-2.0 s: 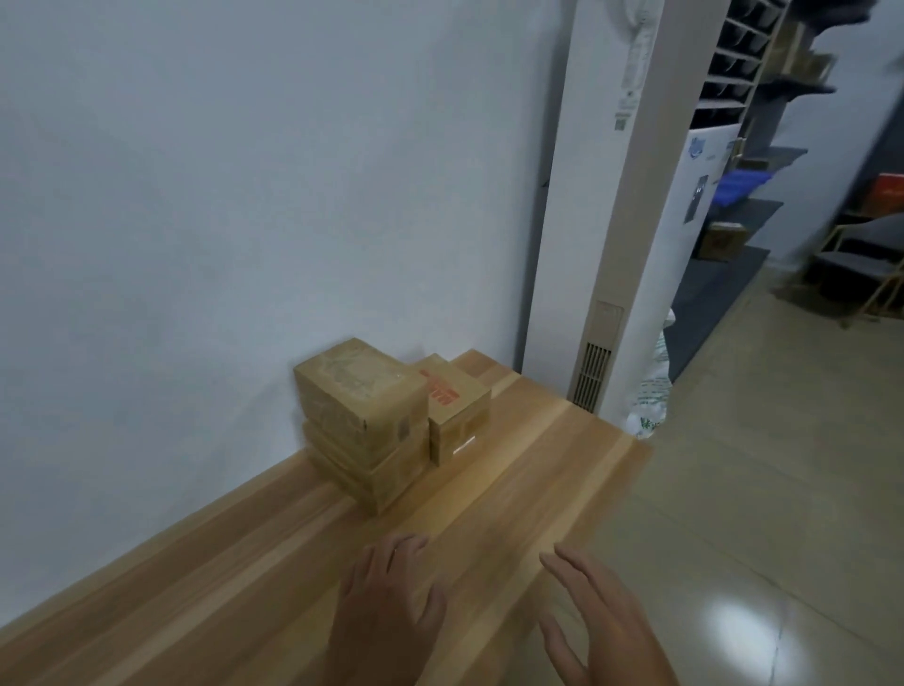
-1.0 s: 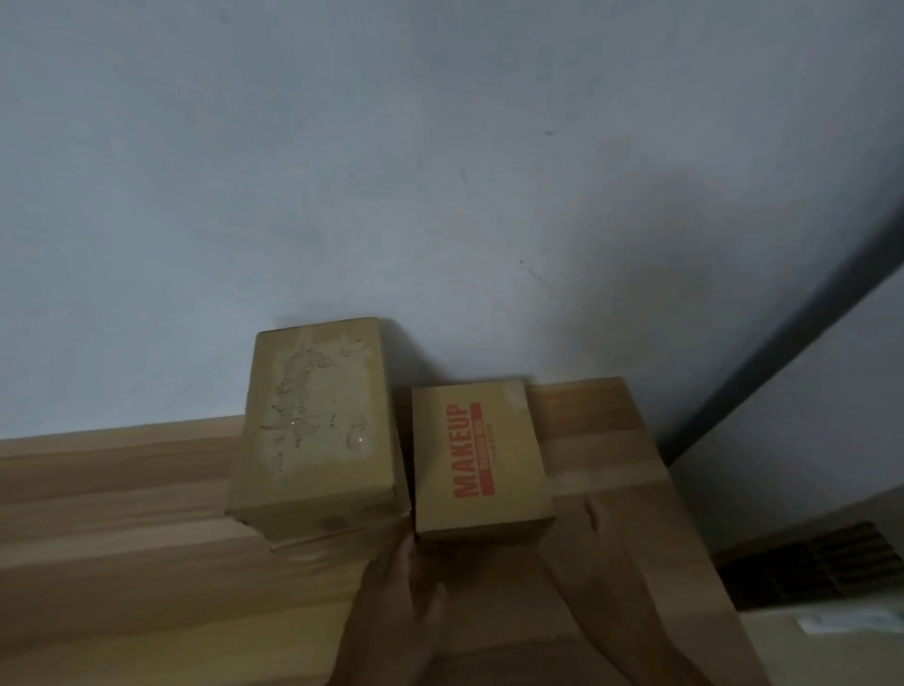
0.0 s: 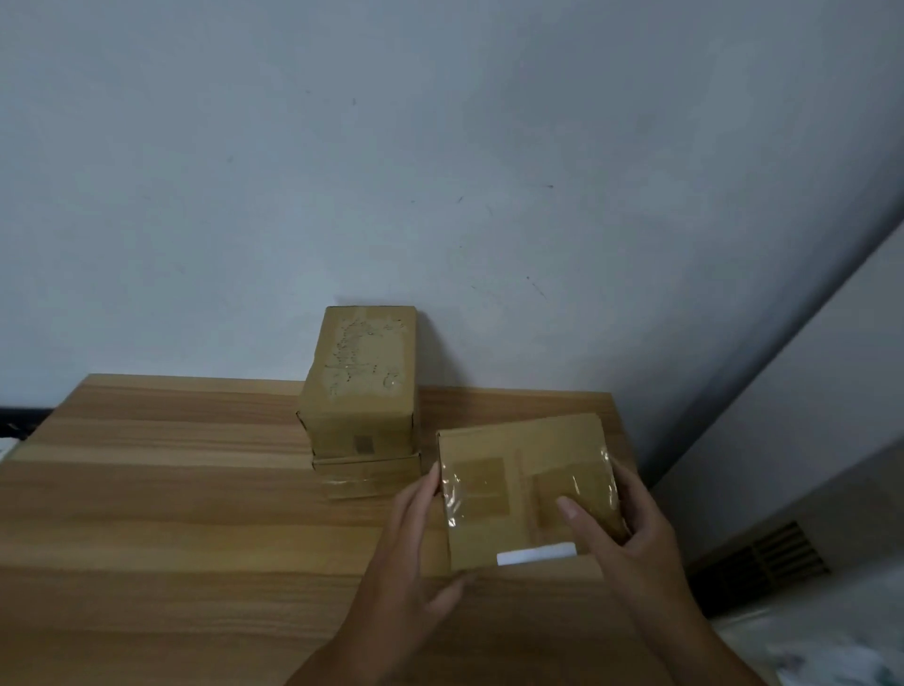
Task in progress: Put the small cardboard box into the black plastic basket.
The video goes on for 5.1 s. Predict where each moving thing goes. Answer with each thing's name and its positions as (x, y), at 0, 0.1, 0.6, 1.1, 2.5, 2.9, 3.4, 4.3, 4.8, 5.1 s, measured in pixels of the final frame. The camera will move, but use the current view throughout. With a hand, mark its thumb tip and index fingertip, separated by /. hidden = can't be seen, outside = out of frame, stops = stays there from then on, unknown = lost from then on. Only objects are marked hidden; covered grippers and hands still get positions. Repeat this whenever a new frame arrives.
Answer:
cardboard box with red MAKEUP print: (528, 489) (528, 487) (482, 513) outside outside outside outside outside outside (19, 464)
left hand: (482, 580)/(437, 466) (483, 577)/(431, 467) (408, 591)/(339, 508) outside outside outside outside outside outside outside
right hand: (562, 517)/(592, 455) (560, 557)/(601, 469) (534, 587)/(575, 444) outside/(258, 622) outside outside outside outside (6, 458)/(55, 445) (19, 480)/(50, 455)

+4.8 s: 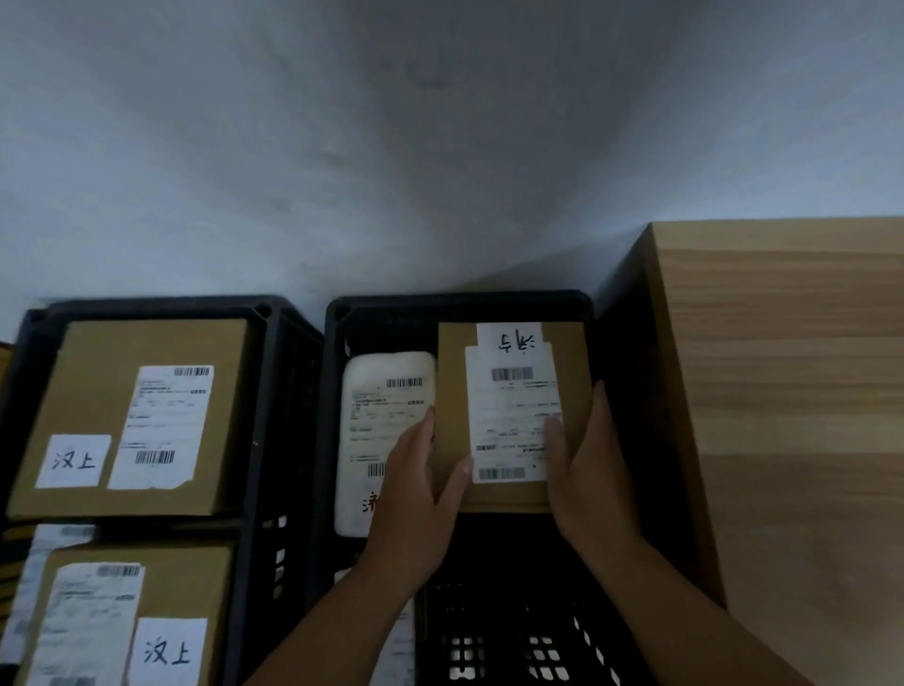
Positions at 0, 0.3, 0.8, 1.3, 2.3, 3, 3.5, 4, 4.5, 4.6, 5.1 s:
left hand: (469, 456)/(434, 405) (478, 448)/(461, 400) (389, 563)/(387, 485) unknown
right hand: (555, 415)/(607, 378) (524, 434)/(545, 386) (548, 486)/(579, 395) unknown

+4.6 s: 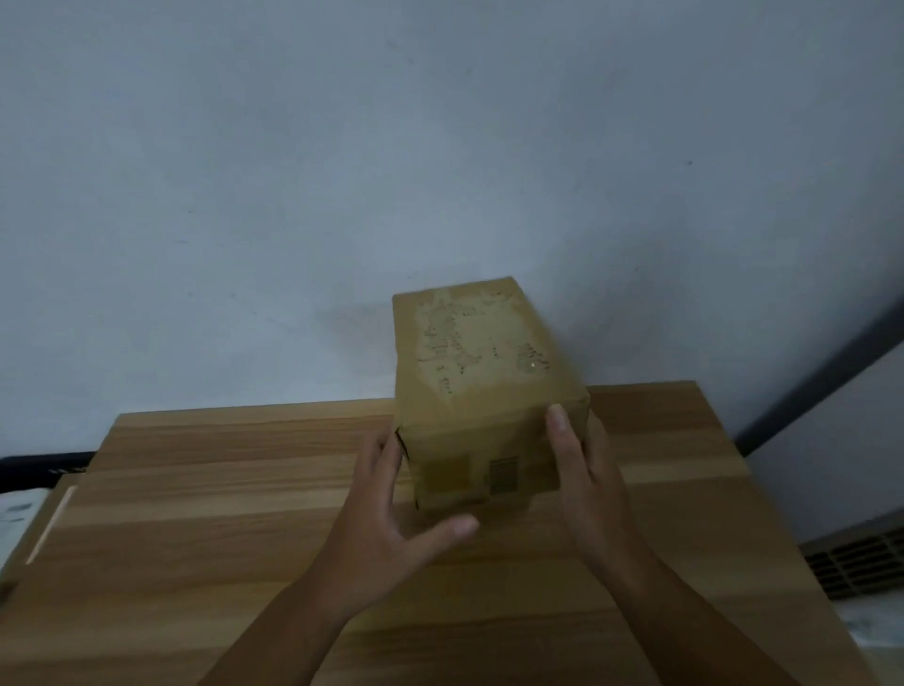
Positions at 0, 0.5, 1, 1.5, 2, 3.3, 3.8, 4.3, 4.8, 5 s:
worn cardboard box with torn surface: (484, 385) (430, 406) (321, 502) outside outside outside outside outside outside outside
left hand: (472, 521)/(425, 418) (345, 525)/(301, 433) (170, 661)/(140, 579) outside unknown
right hand: (558, 416)/(537, 389) (450, 522)/(435, 477) (313, 641)/(380, 457) outside unknown

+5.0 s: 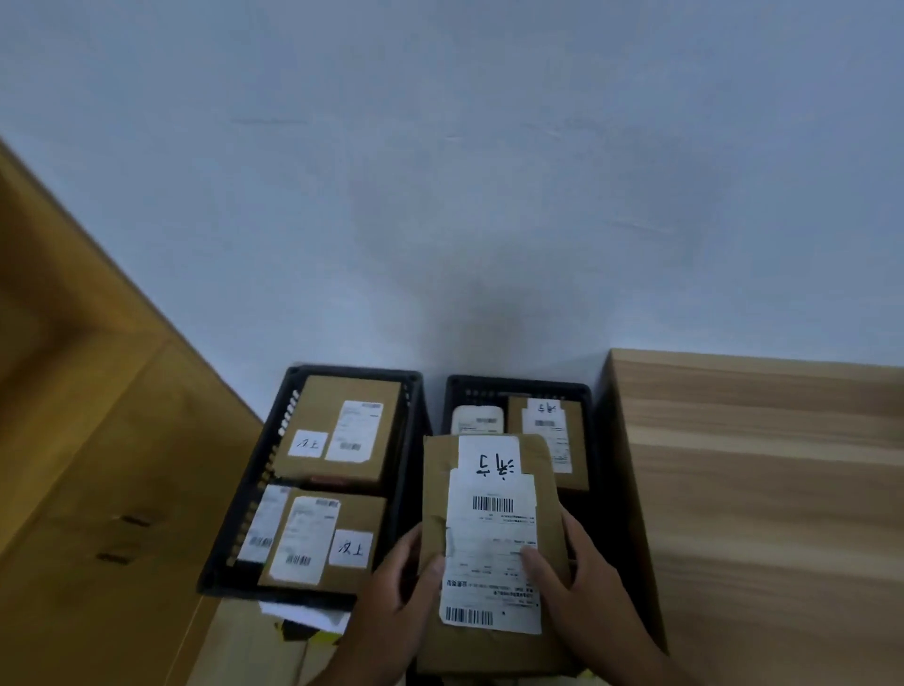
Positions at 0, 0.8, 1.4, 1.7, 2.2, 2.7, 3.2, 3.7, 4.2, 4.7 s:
worn cardboard box with torn surface: (493, 552) (558, 591) (555, 597) (550, 597) (537, 601) (529, 564) (525, 504) (525, 504) hidden hidden
left hand: (442, 553)/(435, 521) (518, 529)/(513, 513) (522, 551)/(515, 527) (521, 557)/(514, 543) (513, 571)/(508, 559) (539, 563)/(538, 542) (727, 547)/(740, 501) outside outside outside
right hand: (521, 546)/(551, 495) (568, 522)/(596, 519) (564, 536)/(584, 529) (559, 545)/(576, 540) (550, 559)/(567, 558) (556, 546)/(570, 527) (814, 601)/(869, 544) outside outside outside

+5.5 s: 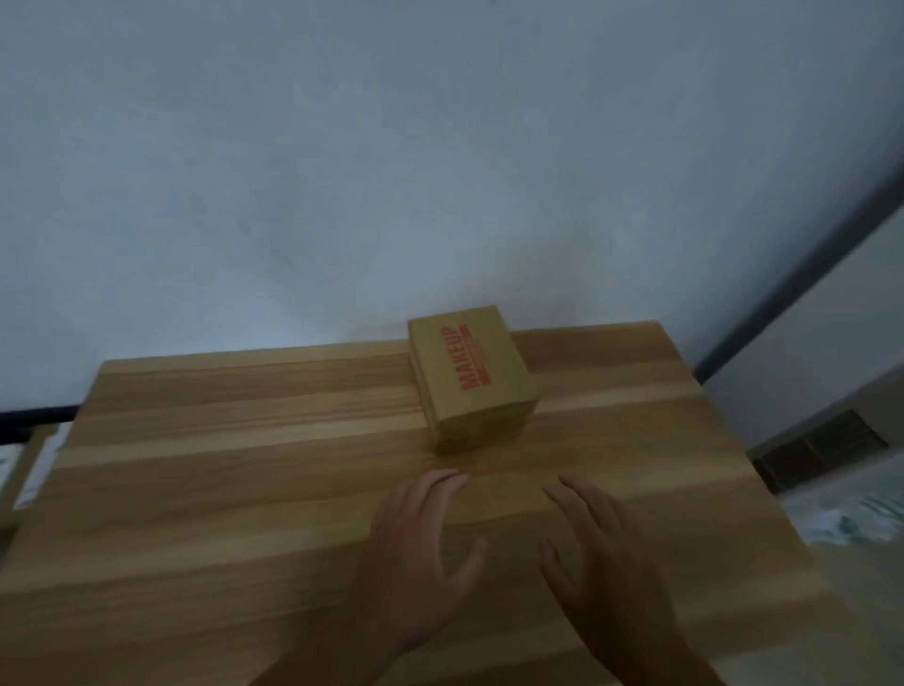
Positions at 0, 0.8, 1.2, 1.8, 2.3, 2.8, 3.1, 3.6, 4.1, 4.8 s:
cardboard box with red MAKEUP print: (472, 375) (472, 375) (469, 371) (515, 380) (525, 348) (555, 411) (499, 483) outside outside outside
left hand: (486, 539)/(470, 474) (467, 439)/(432, 407) (478, 425)/(447, 397) (539, 431)/(466, 368) (535, 374)/(493, 367) (550, 416)/(482, 395) unknown
right hand: (549, 560)/(550, 498) (513, 426)/(532, 364) (505, 417)/(516, 385) (569, 350)/(563, 343) (622, 375)/(635, 281) (628, 359)/(625, 316) (564, 413)/(548, 396) outside outside unknown

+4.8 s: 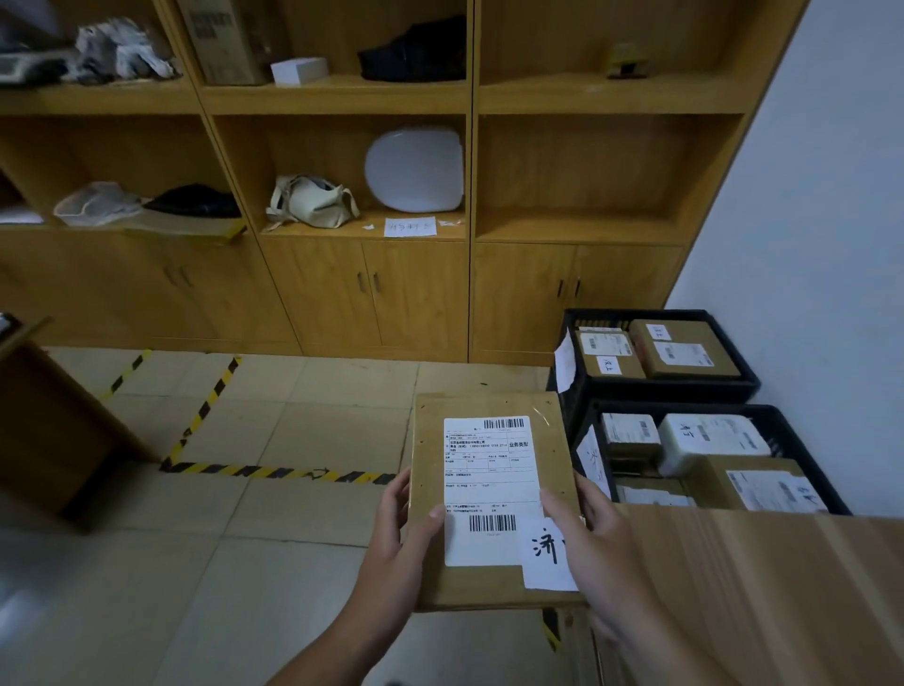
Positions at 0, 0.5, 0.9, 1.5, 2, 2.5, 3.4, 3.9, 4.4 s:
cardboard box with red MAKEUP print: (493, 499) (442, 347) (439, 293) (514, 250) (592, 269) (634, 304) (684, 444) (678, 462) (672, 469)
left hand: (443, 492)/(417, 456) (403, 348)/(391, 334) (408, 292)/(402, 280) (493, 240)/(489, 234) (580, 255)/(582, 247) (622, 295)/(633, 287) (667, 432)/(681, 424) (652, 451)/(665, 444) (645, 457)/(663, 444)
right hand: (542, 486)/(543, 462) (478, 350)/(478, 335) (469, 302)/(471, 288) (537, 269)/(542, 261) (615, 285)/(631, 291) (643, 321)/(663, 334) (689, 470)/(694, 498) (681, 488)/(691, 513) (659, 496)/(679, 522)

